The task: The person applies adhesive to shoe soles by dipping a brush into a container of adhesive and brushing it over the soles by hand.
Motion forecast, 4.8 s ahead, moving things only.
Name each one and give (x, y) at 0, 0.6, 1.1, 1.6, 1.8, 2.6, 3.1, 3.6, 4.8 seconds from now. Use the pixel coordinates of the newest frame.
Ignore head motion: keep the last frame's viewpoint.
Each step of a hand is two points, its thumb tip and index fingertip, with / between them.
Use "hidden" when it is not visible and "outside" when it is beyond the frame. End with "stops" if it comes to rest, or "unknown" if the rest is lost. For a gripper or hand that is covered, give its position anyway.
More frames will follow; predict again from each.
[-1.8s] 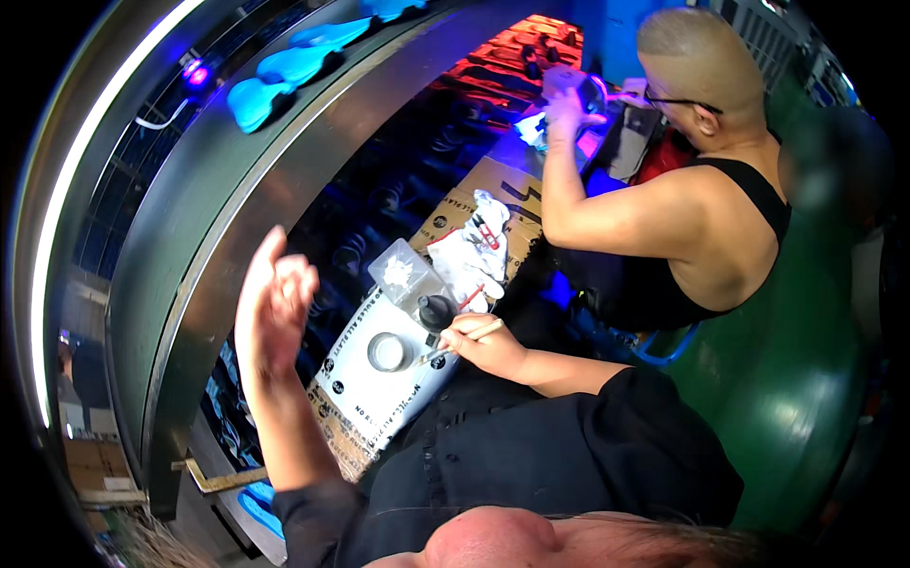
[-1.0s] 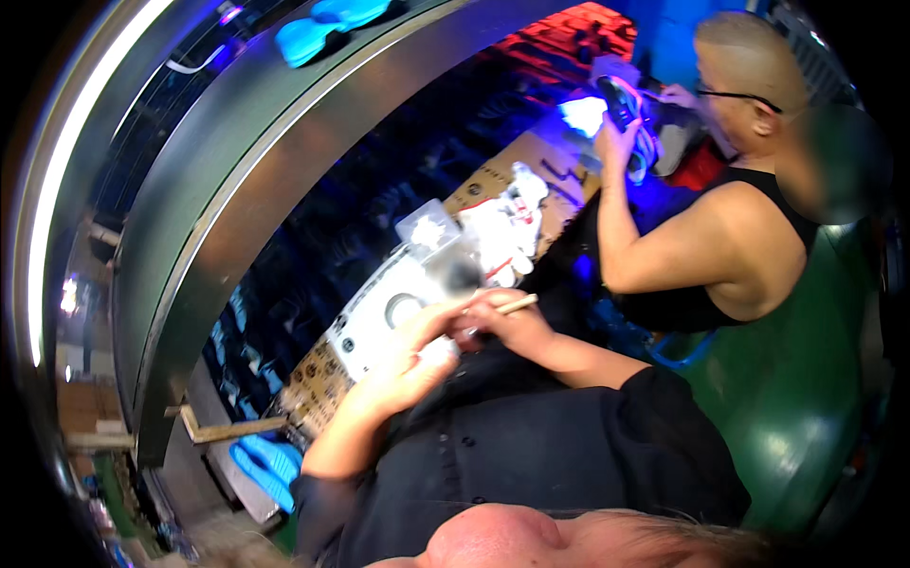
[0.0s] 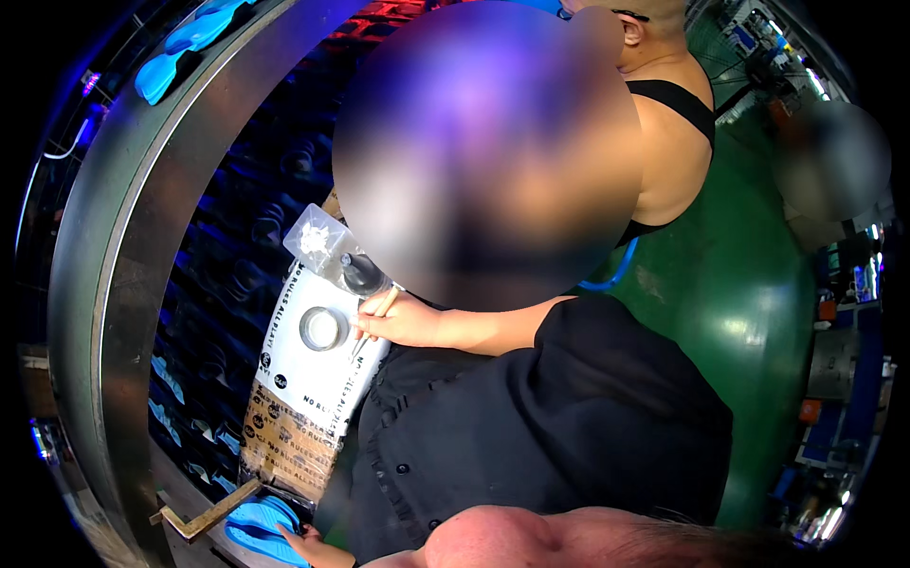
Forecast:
wooden-handled glue brush: (375, 317) (378, 317) (369, 329) (373, 326) (368, 328) (380, 309) (346, 309) (326, 318) (345, 346)
blue shoe sole: (267, 514) (289, 524) (259, 551) (294, 542) (317, 529) (257, 474) (282, 429) (286, 427) (227, 416)
blue shoe sole: (260, 540) (260, 540) (260, 540) (275, 523) (320, 517) (271, 470) (249, 480) stops
left hand: (284, 524)/(297, 527) (309, 553)/(312, 545) (285, 560)/(293, 557) (332, 556)/(327, 549) (356, 550)/(347, 541) (283, 520)/(288, 511) (320, 463)/(322, 456) (315, 464)/(301, 461) (299, 421)/(271, 416)
right hand: (353, 322)/(359, 335) (362, 307)/(368, 322) (352, 329)/(358, 342) (352, 327)/(359, 340) (348, 327)/(355, 339) (359, 309)/(362, 324) (330, 315)/(333, 316) (316, 328)/(321, 323) (324, 356)/(325, 361)

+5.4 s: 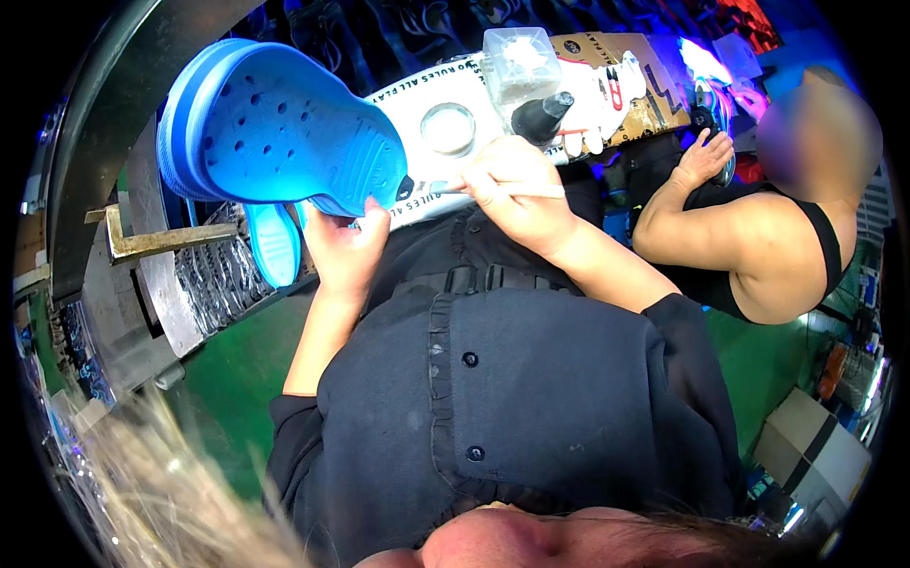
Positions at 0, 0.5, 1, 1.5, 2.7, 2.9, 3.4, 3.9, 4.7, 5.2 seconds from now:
wooden-handled glue brush: (491, 187) (492, 186) (482, 196) (472, 202) (558, 164) (545, 156) (562, 164) (528, 151) (477, 122) (513, 115)
blue shoe sole: (284, 131) (285, 124) (292, 122) (274, 150) (253, 109) (362, 72) hidden hidden hidden hidden
blue shoe sole: (273, 241) (273, 241) (273, 241) (273, 241) (273, 241) (273, 241) (273, 241) (273, 241) (265, 202) (224, 177)
left hand: (373, 199)/(347, 177) (374, 199)/(344, 172) (380, 197)/(354, 173) (380, 200)/(359, 180) (348, 195)/(305, 155) (338, 205)/(345, 117) outside (275, 259)/(266, 255) (257, 260)/(249, 260) (294, 226)/(285, 206)
right hand: (465, 183)/(465, 184) (468, 182)/(473, 181) (456, 193)/(463, 192) (455, 193)/(455, 195) (531, 144)/(518, 155) (539, 141)/(523, 153) (560, 145)/(541, 156) (517, 137)/(505, 151) (462, 123)/(464, 123) (519, 92)/(497, 102)

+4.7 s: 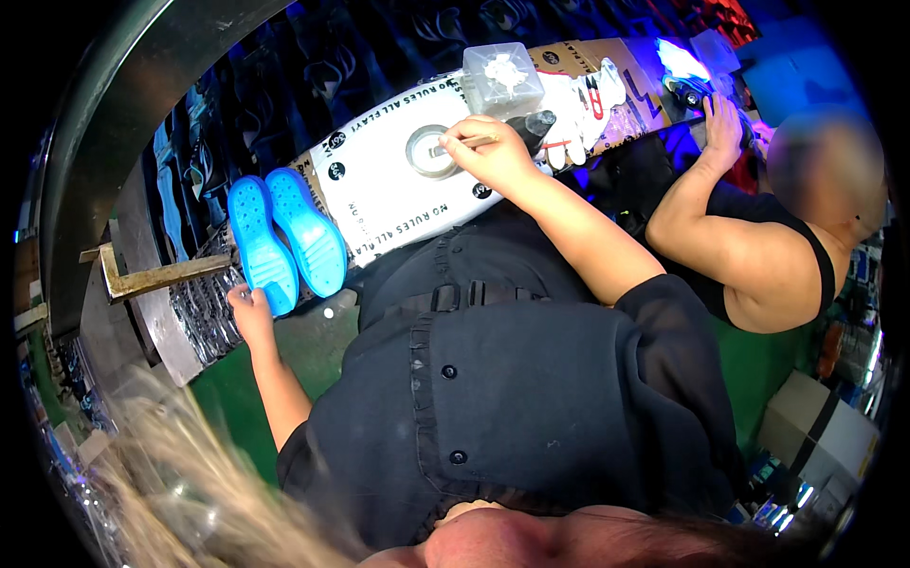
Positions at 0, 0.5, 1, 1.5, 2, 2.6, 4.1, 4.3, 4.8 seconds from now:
wooden-handled glue brush: (462, 143) (498, 136) (473, 207) (471, 198) (469, 209) (468, 219) (522, 194) (527, 193) (528, 187)
blue shoe sole: (262, 244) (241, 237) (285, 159) (299, 150) (303, 156) (291, 169) (251, 154) (240, 169) (170, 167)
left hand: (252, 288)/(244, 287) (288, 256)/(277, 236) (358, 220)/(332, 200) (365, 226)/(355, 208) (371, 230)/(358, 212) (370, 233)/(357, 215) (352, 219)/(306, 190) (351, 221)/(311, 194) (320, 199)/(276, 165)
right hand: (447, 145)/(449, 145) (503, 114)/(481, 124) (447, 198)/(445, 200) (449, 191)/(448, 198) (444, 205)/(446, 206) (443, 218)/(448, 216) (504, 172)/(491, 183) (510, 171)/(494, 182) (520, 165)/(504, 177)

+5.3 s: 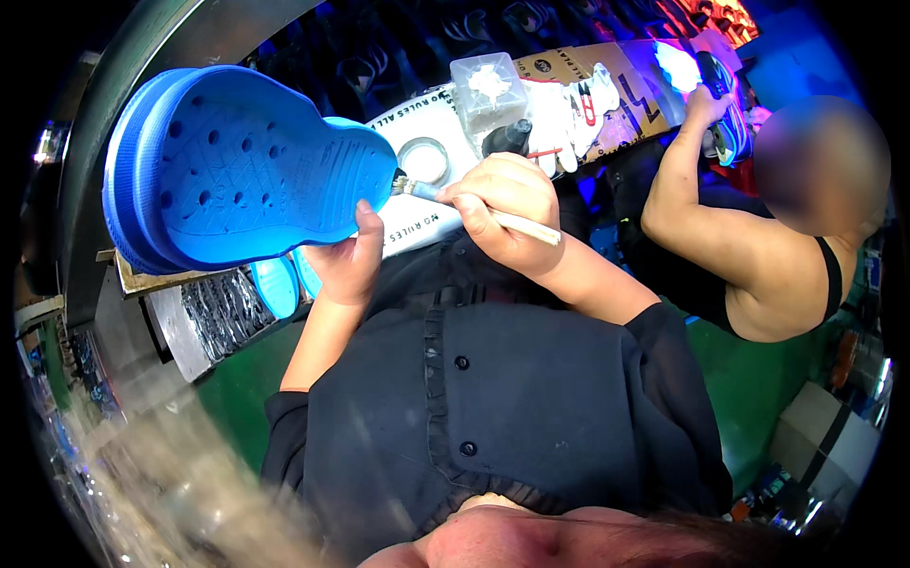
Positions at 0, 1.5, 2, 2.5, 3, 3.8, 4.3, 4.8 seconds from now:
wooden-handled glue brush: (476, 207) (536, 197) (485, 183) (472, 188) (471, 194) (455, 222) (453, 229) (447, 239)
blue shoe sole: (309, 273) (309, 273) (303, 240) (288, 216) (268, 196) (255, 194) (267, 191) (264, 238)
left hand: (363, 206)/(342, 184) outside (320, 291)/(292, 273) (299, 245)/(309, 244) (333, 241)/(318, 221) (352, 237)/(323, 218) (359, 243)/(329, 220) (366, 236)/(344, 217)
right hand: (462, 198)/(457, 197) (537, 179)/(521, 190) (486, 170)/(467, 170) (482, 175)/(462, 180) (473, 181)/(455, 187) (436, 228)/(434, 221) (433, 228)/(435, 226) (427, 238)/(431, 238)

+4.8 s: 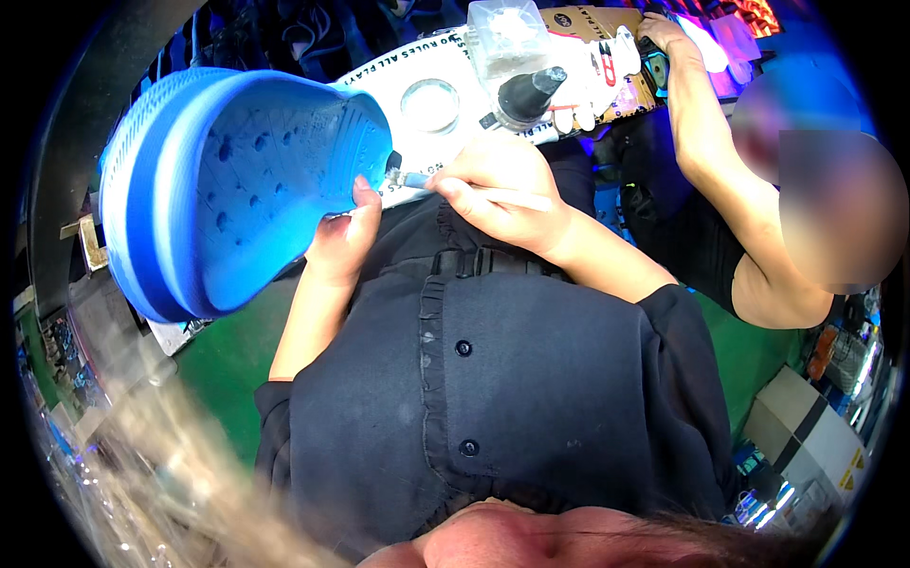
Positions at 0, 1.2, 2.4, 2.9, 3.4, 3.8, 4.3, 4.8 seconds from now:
wooden-handled glue brush: (469, 189) (544, 161) (522, 145) (522, 149) (519, 147) (519, 139) (518, 143) (527, 136)
blue shoe sole: hidden hidden (237, 196) (246, 192) (258, 195) (257, 196) (268, 177) (256, 131)
right hand: (446, 186)/(449, 187) (531, 144)/(518, 154) (507, 142)/(503, 138) (505, 145)/(500, 142) (504, 146)/(500, 143) (503, 134)/(506, 139) (501, 141)/(500, 149) (507, 125)/(492, 132)

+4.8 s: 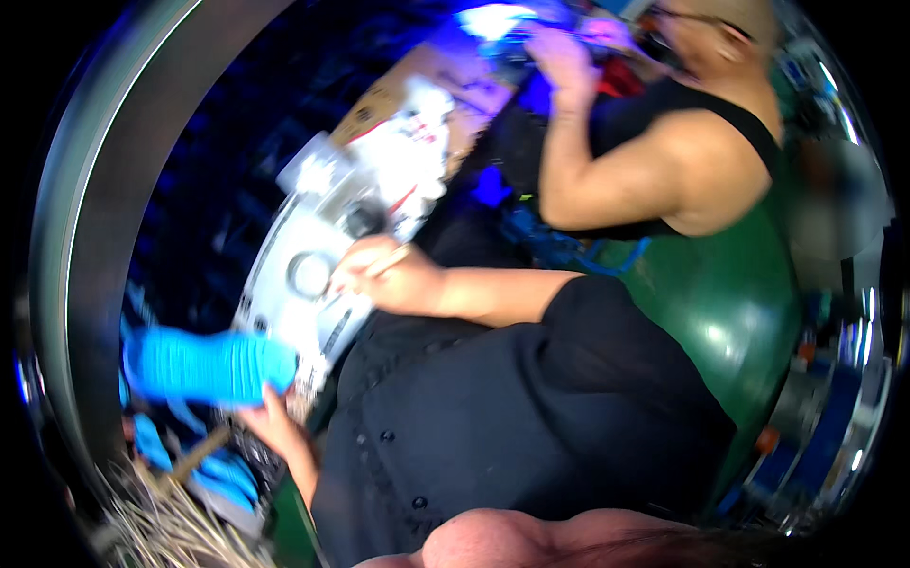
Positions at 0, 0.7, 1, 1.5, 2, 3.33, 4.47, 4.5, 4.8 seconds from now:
wooden-handled glue brush: (367, 271) (325, 329) (327, 341) (331, 345) (341, 343) (373, 280) (366, 271) (365, 270) (358, 282)
blue shoe sole: (209, 366) (193, 332) (192, 343) (189, 355) (181, 370) (144, 364) hidden hidden hidden
left hand: (264, 385)/(242, 378) (278, 366)/(244, 358) (277, 373)/(247, 367) (281, 376)/(252, 371) (278, 377)/(245, 379) (234, 387)/(186, 365) (260, 484)/(277, 484) (258, 487)/(275, 487) (238, 480)/(249, 467)
right hand: (344, 278)/(343, 286) (309, 335)/(316, 335) (310, 347)/(315, 344) (316, 354)/(320, 349) (323, 351)/(326, 351) (349, 274)/(351, 281) (348, 268)/(350, 281) stops

